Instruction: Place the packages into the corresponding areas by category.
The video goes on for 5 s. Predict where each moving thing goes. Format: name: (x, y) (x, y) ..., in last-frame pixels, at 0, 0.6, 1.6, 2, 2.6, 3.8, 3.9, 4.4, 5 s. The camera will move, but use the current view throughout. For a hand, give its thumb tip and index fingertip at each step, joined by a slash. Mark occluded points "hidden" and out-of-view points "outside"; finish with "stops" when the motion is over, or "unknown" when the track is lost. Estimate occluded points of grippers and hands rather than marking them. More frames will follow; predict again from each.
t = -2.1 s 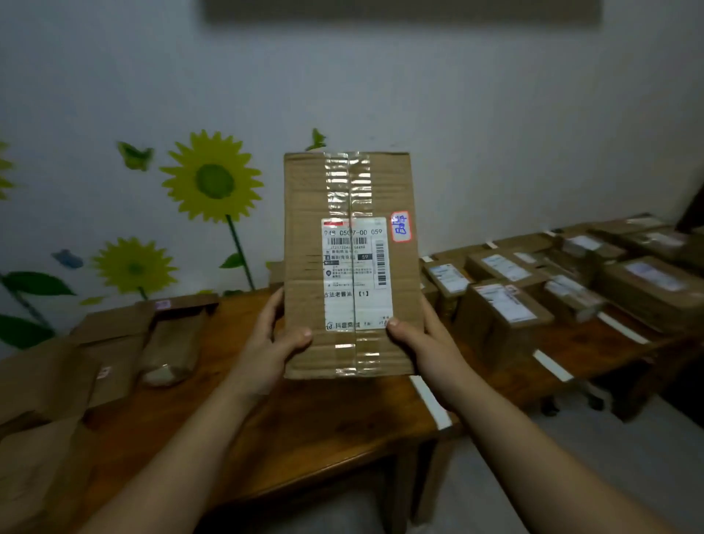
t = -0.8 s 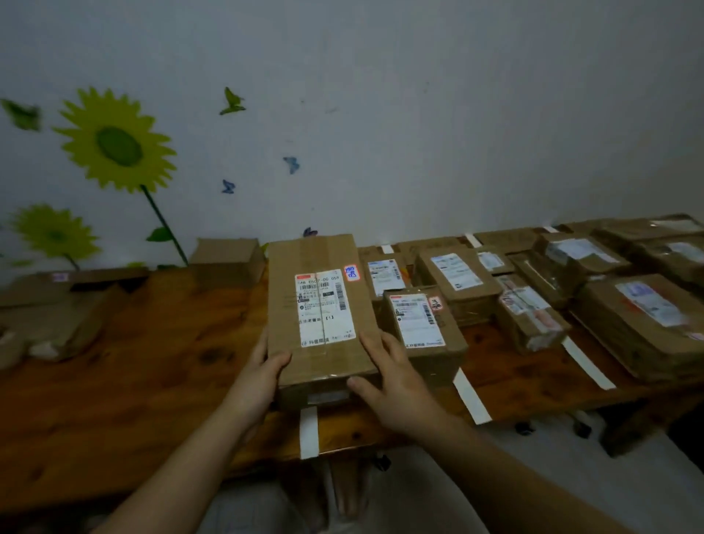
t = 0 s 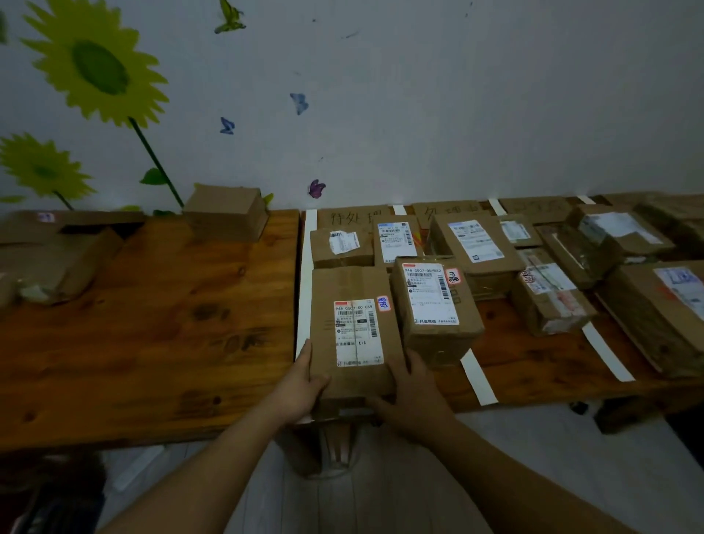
small cardboard box with blue mark on label: (225, 212) (225, 212) (238, 215) (229, 223) (135, 187) (252, 206) (283, 221) (471, 313) outside
left hand: (327, 371)/(312, 336) (91, 292)/(77, 261) (176, 202)/(172, 193) (187, 213)/(186, 204) (34, 174)/(41, 166) (154, 243)/(162, 208) (200, 257)/(198, 234) (397, 342)/(413, 298) (666, 399)/(609, 338)
right hand: (366, 393)/(384, 346) (162, 291)/(193, 262) (219, 215)/(246, 195) (217, 217)/(238, 191) (114, 189)/(148, 152) (256, 233)/(340, 195) (279, 243)/(335, 202) (475, 371)/(522, 327) outside

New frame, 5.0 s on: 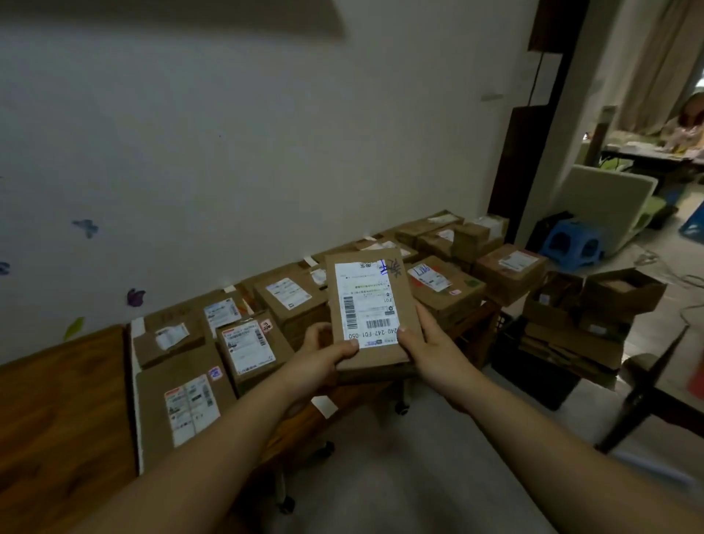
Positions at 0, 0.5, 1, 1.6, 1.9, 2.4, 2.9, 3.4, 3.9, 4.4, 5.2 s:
small cardboard box with blue mark on label: (372, 312) (350, 292) (331, 325) (332, 341) stops
left hand: (356, 341)/(334, 321) (341, 297)/(330, 292) (348, 349)/(317, 321) (346, 351)/(324, 331) (305, 320)/(279, 297) outside outside outside outside outside outside
right hand: (393, 321)/(400, 289) (362, 314)/(370, 267) (362, 340)/(346, 309) (364, 353)/(344, 328) (322, 317)/(308, 292) (53, 388)/(60, 346) outside outside outside outside outside

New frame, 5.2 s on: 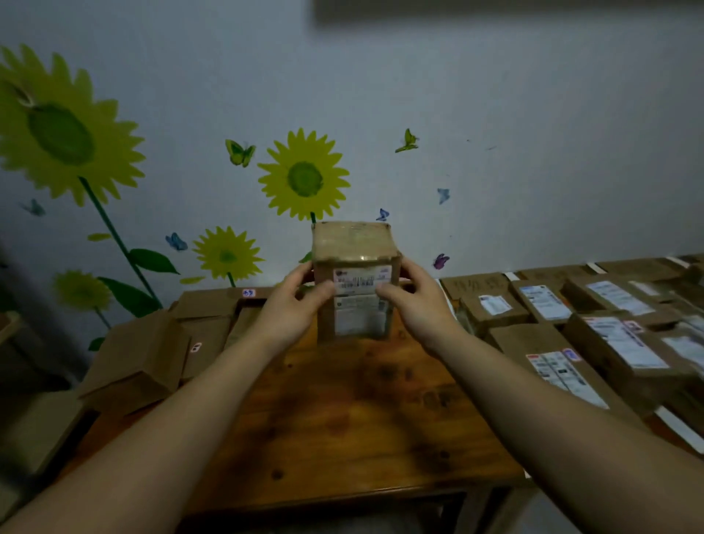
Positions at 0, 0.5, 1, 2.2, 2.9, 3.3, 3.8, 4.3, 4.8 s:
cardboard box with black handwriting on its back: (354, 281) (392, 280) (567, 346) outside (677, 290) (687, 287) stops
left hand: (331, 282)/(325, 261) (362, 269)/(356, 244) (551, 357)/(532, 298) outside (659, 316)/(628, 299) (656, 297)/(621, 278) (529, 295)/(489, 274) (342, 331)/(302, 317) (263, 292)/(239, 283)
right hand: (376, 280)/(379, 262) (409, 295)/(423, 243) (599, 361)/(613, 336) outside outside/(699, 282) outside/(677, 265) (572, 286)/(541, 268) (396, 296)/(380, 275) (300, 285)/(298, 272)

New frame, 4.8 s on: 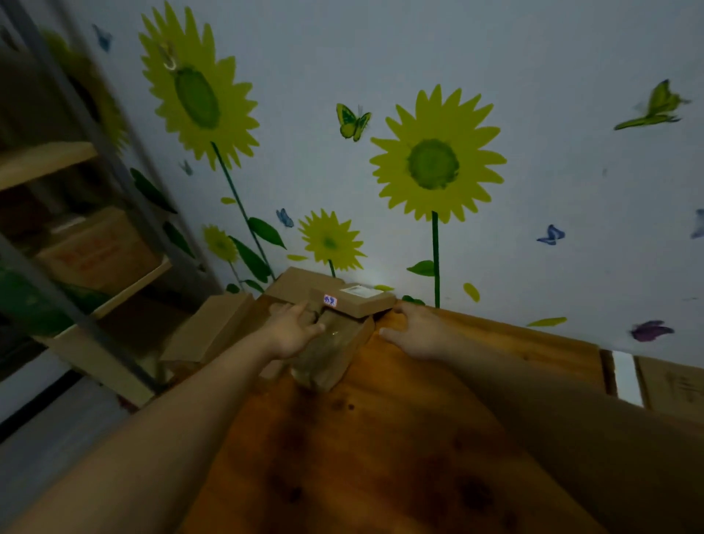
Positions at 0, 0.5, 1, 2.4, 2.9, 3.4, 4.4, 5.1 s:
flat cardboard box with red-marked label: (354, 299) (349, 295) (378, 260) outside outside outside stops
crumpled tape-wrapped parcel: (330, 352) (330, 352) (330, 352) (330, 352) (330, 352) (330, 352) (328, 343) (325, 316)
left hand: (324, 323)/(306, 298) (329, 278)/(332, 288) (338, 301)/(338, 263) outside outside outside/(327, 442) (305, 341)/(304, 325) (303, 337)/(307, 315)
right hand: (374, 328)/(383, 302) (353, 294)/(363, 295) (390, 316)/(409, 279) outside outside outside/(537, 516) (316, 365)/(337, 353) (309, 335)/(331, 317)

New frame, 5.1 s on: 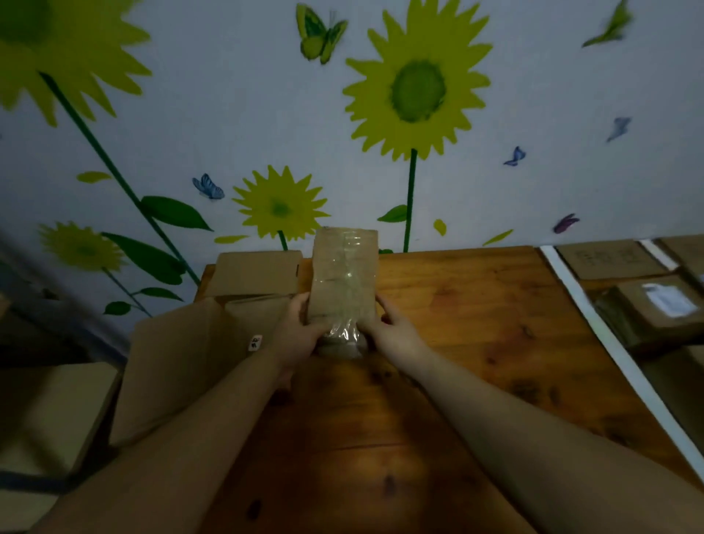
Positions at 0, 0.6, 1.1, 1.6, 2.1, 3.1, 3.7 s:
crumpled tape-wrapped parcel: (343, 291) (423, 268) (603, 273) outside outside outside outside
left hand: (335, 322)/(320, 297) (406, 282)/(405, 235) (603, 272)/(608, 203) outside outside outside outside
right hand: (353, 315)/(366, 288) (449, 283)/(453, 255) outside outside outside outside outside

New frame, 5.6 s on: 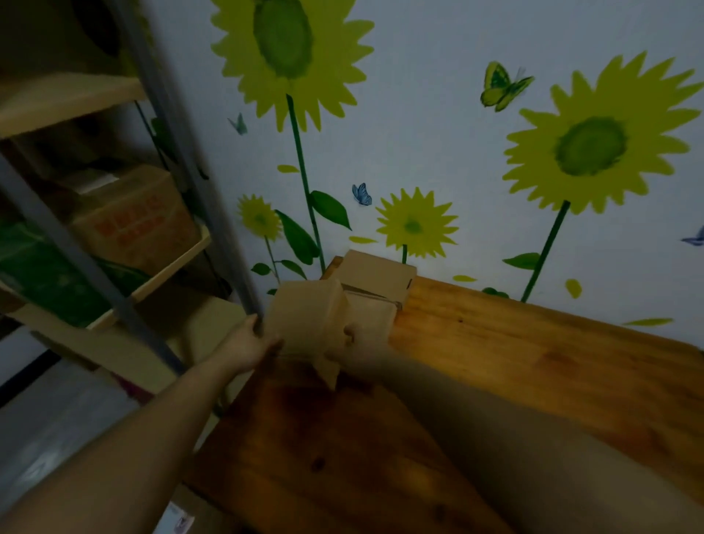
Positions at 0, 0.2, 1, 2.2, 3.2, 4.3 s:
cube-shaped cardboard box with small number label: (306, 328) (298, 328) (573, 336) outside hidden hidden
left hand: (282, 335)/(264, 320) (278, 333)/(269, 326) (521, 283)/(539, 308) outside unknown

